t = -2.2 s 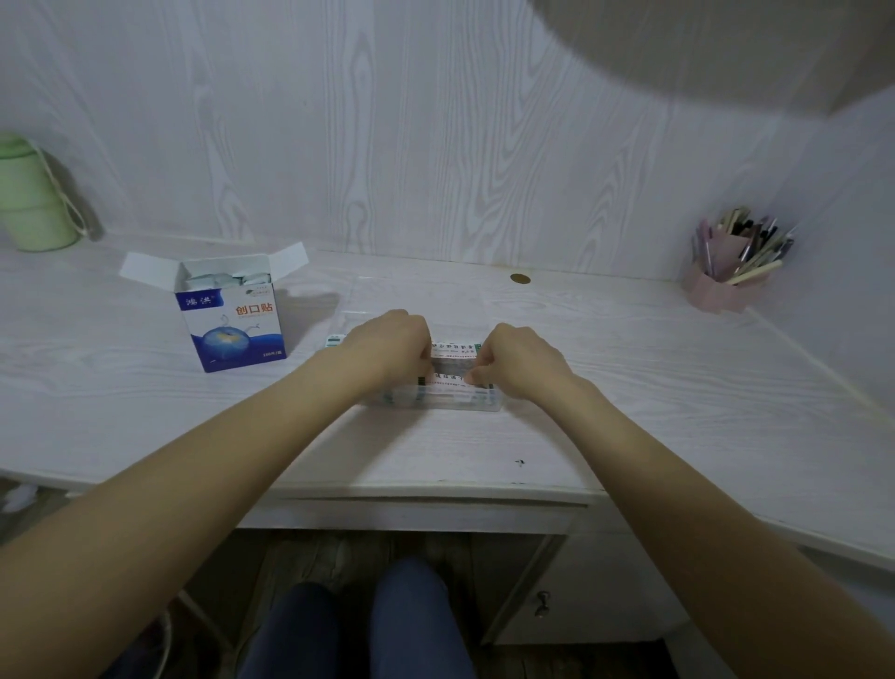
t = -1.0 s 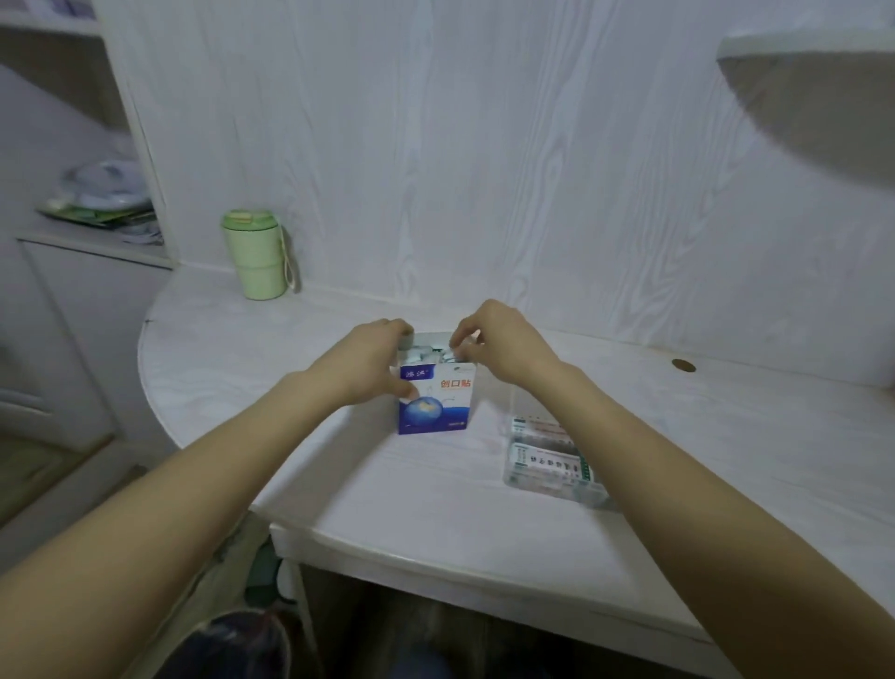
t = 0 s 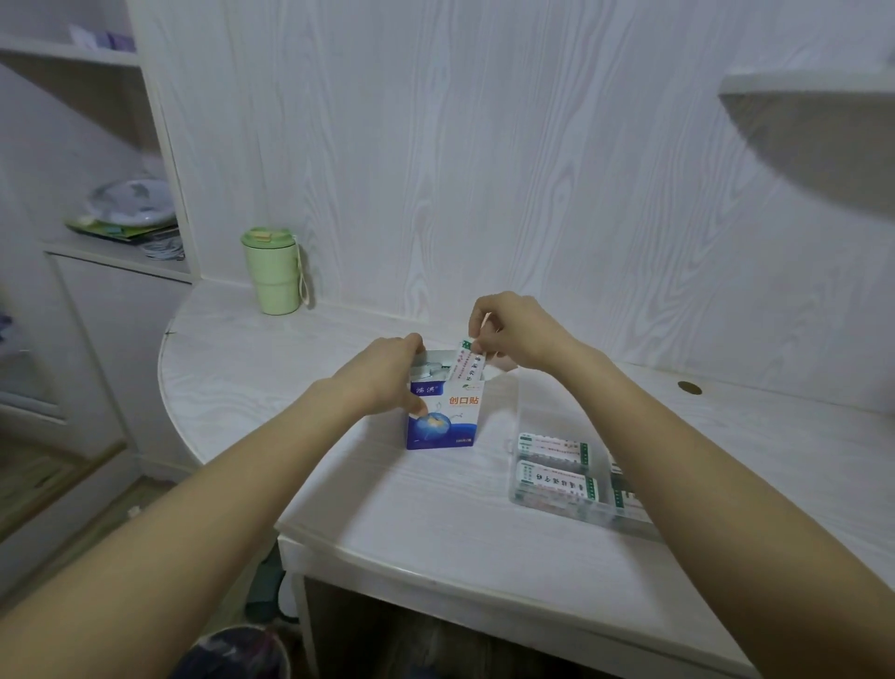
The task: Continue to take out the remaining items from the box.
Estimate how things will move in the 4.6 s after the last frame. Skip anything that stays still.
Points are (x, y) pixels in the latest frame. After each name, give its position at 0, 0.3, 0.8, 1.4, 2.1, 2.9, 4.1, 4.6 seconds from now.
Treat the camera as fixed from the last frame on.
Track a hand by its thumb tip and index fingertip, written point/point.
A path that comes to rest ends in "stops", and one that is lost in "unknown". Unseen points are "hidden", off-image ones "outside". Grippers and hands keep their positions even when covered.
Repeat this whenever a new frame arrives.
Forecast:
bunch of wrapped adhesive bandages: (466, 367) (474, 333) (559, 337) (564, 380) (526, 367) (550, 377) (528, 370) (516, 366)
wrapped adhesive bandage: hidden hidden hidden (587, 428) (556, 452) (564, 456) (564, 456) hidden
wrapped adhesive bandage: hidden hidden hidden hidden hidden hidden (558, 422) (560, 439)
left hand: (425, 412)/(421, 353) (467, 368)/(440, 310) (570, 355)/(570, 358) (565, 384)/(572, 403) (519, 370)/(526, 384) (559, 387)/(562, 379) (529, 373)/(537, 359) (518, 370)/(526, 359)
right hand: (478, 345)/(475, 341) (509, 306)/(492, 304) (572, 340)/(576, 325) (580, 417)/(587, 400) (567, 436)/(569, 425) (564, 383)/(566, 386) (571, 429)/(565, 406) (574, 425)/(569, 426)

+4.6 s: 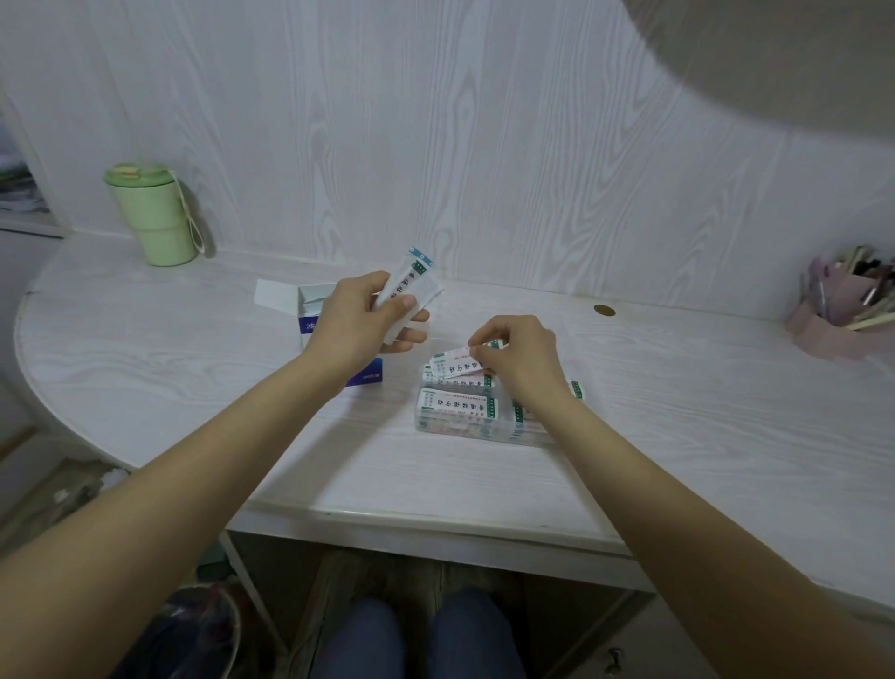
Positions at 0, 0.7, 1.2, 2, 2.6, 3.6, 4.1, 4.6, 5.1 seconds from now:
bunch of wrapped adhesive bandages: (407, 290) (409, 288) (437, 298) (414, 282) (421, 296) (435, 301) (439, 301) stops
wrapped adhesive bandage: hidden hidden (453, 322) (453, 316) (471, 321) (462, 373) stops
left hand: (408, 293)/(417, 282) (414, 295)/(421, 284) (443, 303)/(456, 298) (417, 299)/(424, 295) (421, 308)/(428, 305) (426, 309)/(431, 320) (430, 310)/(437, 318) (453, 318)/(457, 322) (446, 299)/(461, 313)
right hand: (476, 348)/(470, 349) (455, 327)/(457, 327) (474, 311)/(476, 308) (476, 322)/(478, 309) (492, 316)/(490, 314) (471, 349)/(458, 351) (472, 341)/(457, 347) (464, 303)/(463, 286) (473, 315)/(473, 298)

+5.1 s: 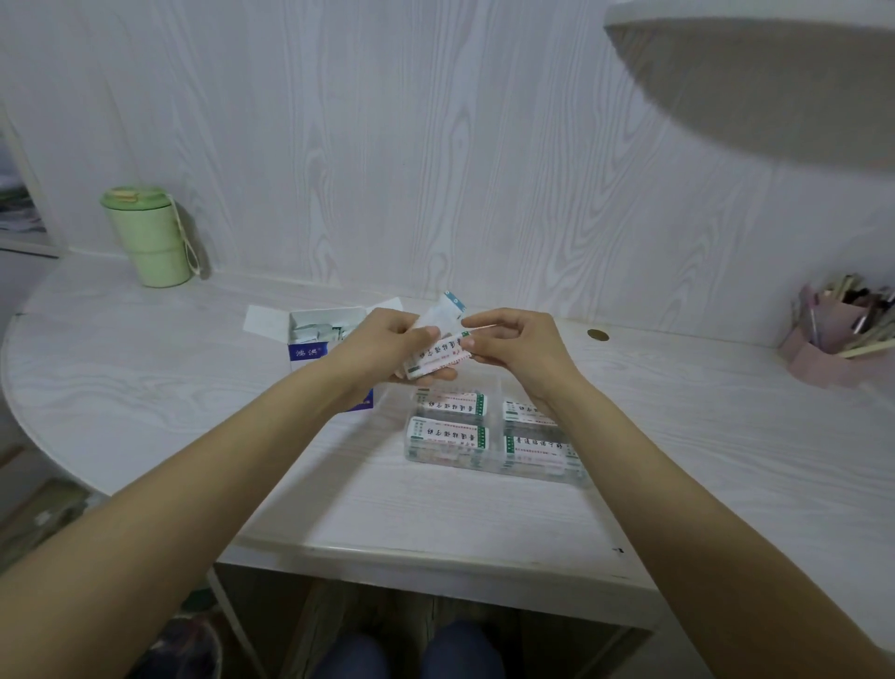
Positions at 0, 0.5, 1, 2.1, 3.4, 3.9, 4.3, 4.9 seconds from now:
bunch of wrapped adhesive bandages: (436, 330) (415, 290) (421, 290) (434, 323) (426, 307) (422, 311) (422, 319) (424, 319)
wrapped adhesive bandage: (438, 357) (455, 376) (449, 396) (450, 402) (450, 402) (450, 402) hidden hidden
wrapped adhesive bandage: hidden hidden hidden hidden (448, 323) (461, 365) (451, 396) (451, 401)
left hand: (438, 327)/(452, 341) (409, 300)/(425, 313) (415, 299)/(431, 313) (427, 309)/(450, 328) (425, 313)/(431, 308) (421, 314)/(425, 305) (419, 329)/(426, 325) (420, 329)/(426, 325)
right hand: (465, 344)/(465, 327) (475, 365)/(472, 365) (473, 370)/(466, 362) (451, 317)/(453, 307) (472, 312)/(472, 321) (475, 361)/(469, 354) (464, 378)/(452, 375) (465, 363)/(458, 372)

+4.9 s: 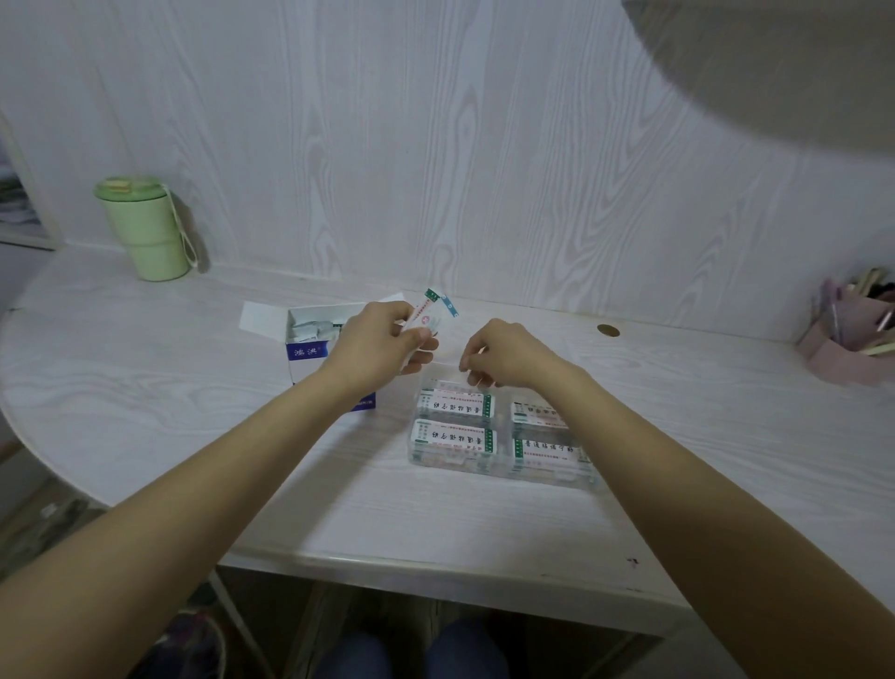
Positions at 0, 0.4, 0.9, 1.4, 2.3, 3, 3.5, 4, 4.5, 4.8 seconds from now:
bunch of wrapped adhesive bandages: (428, 316) (423, 314) (462, 310) (476, 306) (482, 308) (486, 317) (480, 343) (463, 382) hidden hidden
wrapped adhesive bandage: hidden hidden (499, 334) (543, 388) (542, 405) (551, 415) (551, 415) hidden hidden hidden
left hand: (424, 327)/(431, 322) (418, 324)/(425, 320) (466, 318)/(474, 323) (473, 314)/(481, 326) (478, 317)/(486, 329) (485, 322)/(494, 333) (455, 335)/(464, 341) (416, 358)/(426, 343) (404, 361)/(425, 354) (414, 347)/(439, 344)
right hand: (471, 361)/(464, 370) (457, 346)/(442, 348) (519, 326)/(514, 322) (571, 376)/(562, 382) (556, 391)/(544, 384) (533, 335)/(518, 328) (507, 335)/(503, 327) (483, 369)/(484, 369) (480, 375)/(476, 367) (462, 351)/(465, 356)

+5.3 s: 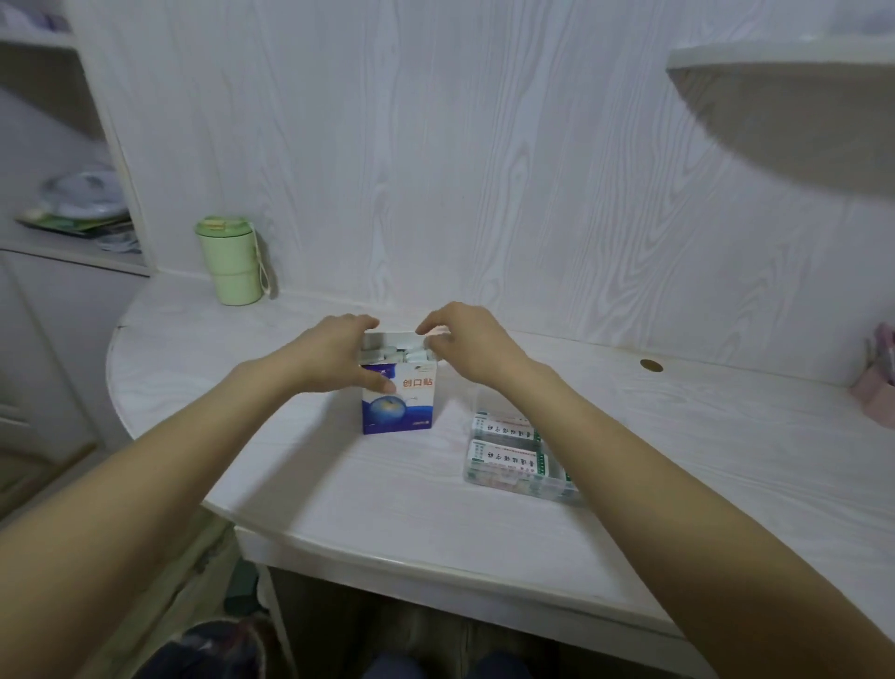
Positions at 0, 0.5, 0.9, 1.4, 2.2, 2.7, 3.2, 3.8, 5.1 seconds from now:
bunch of wrapped adhesive bandages: hidden hidden hidden (418, 345) (495, 333) (534, 356) (542, 376) (554, 383) (582, 402)
wrapped adhesive bandage: hidden hidden hidden hidden hidden hidden (576, 389) (635, 413) (611, 485)
wrapped adhesive bandage: hidden hidden hidden hidden hidden hidden hidden (582, 406) (607, 429)
left hand: (393, 387)/(374, 318) (380, 392)/(380, 332) (380, 390)/(380, 333) (380, 392)/(377, 331) (497, 330)/(511, 345) (537, 352)/(552, 357) (552, 381)/(558, 375) (565, 396)/(562, 372) (589, 419)/(587, 403)
right hand: (430, 334)/(419, 330) (425, 347)/(417, 336) (429, 343)/(419, 340) (429, 329)/(428, 328) (513, 325)/(519, 317) (560, 362)/(564, 336) (573, 370)/(584, 377) (657, 384)/(655, 401) (609, 454)/(608, 457)

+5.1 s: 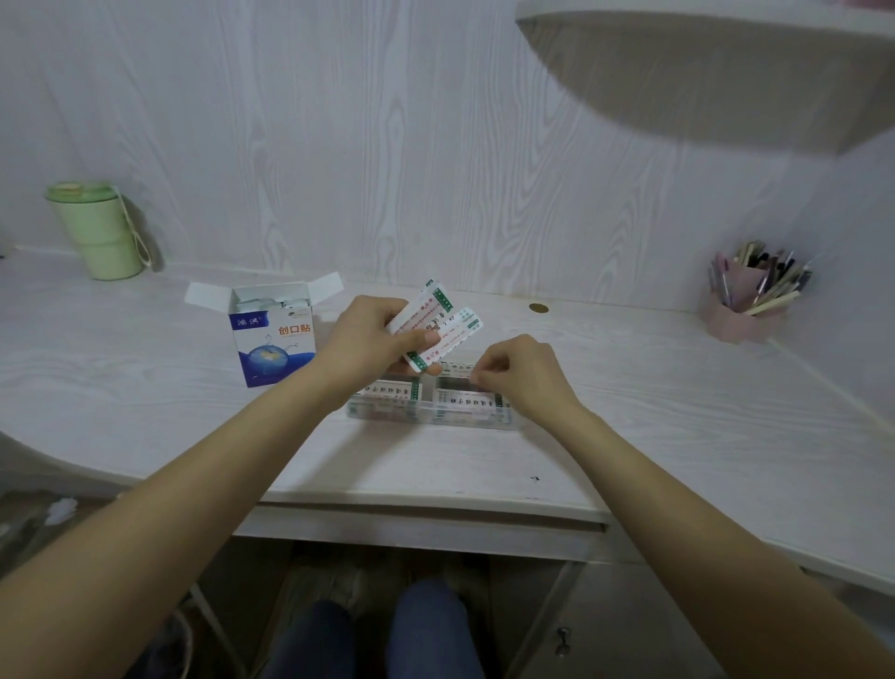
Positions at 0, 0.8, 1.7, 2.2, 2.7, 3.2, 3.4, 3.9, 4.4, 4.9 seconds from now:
bunch of wrapped adhesive bandages: (432, 323) (445, 334) (426, 310) (428, 307) (448, 321) (439, 323) (438, 325) (459, 354) (475, 391) (464, 397)
wrapped adhesive bandage: (446, 340) (455, 358) (475, 389) (465, 396) (473, 399) hidden hidden hidden hidden hidden
wrapped adhesive bandage: hidden hidden hidden hidden (463, 337) (473, 387) (469, 393) (473, 399) hidden hidden
left hand: (438, 337)/(439, 325) (455, 335)/(463, 342) (434, 313)/(443, 324) (438, 313)/(445, 321) (445, 320)/(459, 338) (427, 318)/(447, 343) (428, 319)/(448, 341) (453, 348)/(453, 359) (461, 390)/(459, 380) (453, 387)/(452, 377)
right hand: (473, 375)/(472, 378) (470, 348)/(474, 335) (487, 371)/(489, 370) (473, 386)/(483, 391) (481, 332)/(479, 327) (494, 378)/(491, 372) (482, 386)/(478, 383) (488, 353)/(478, 347) (490, 388)/(488, 386) (481, 392)/(486, 394)

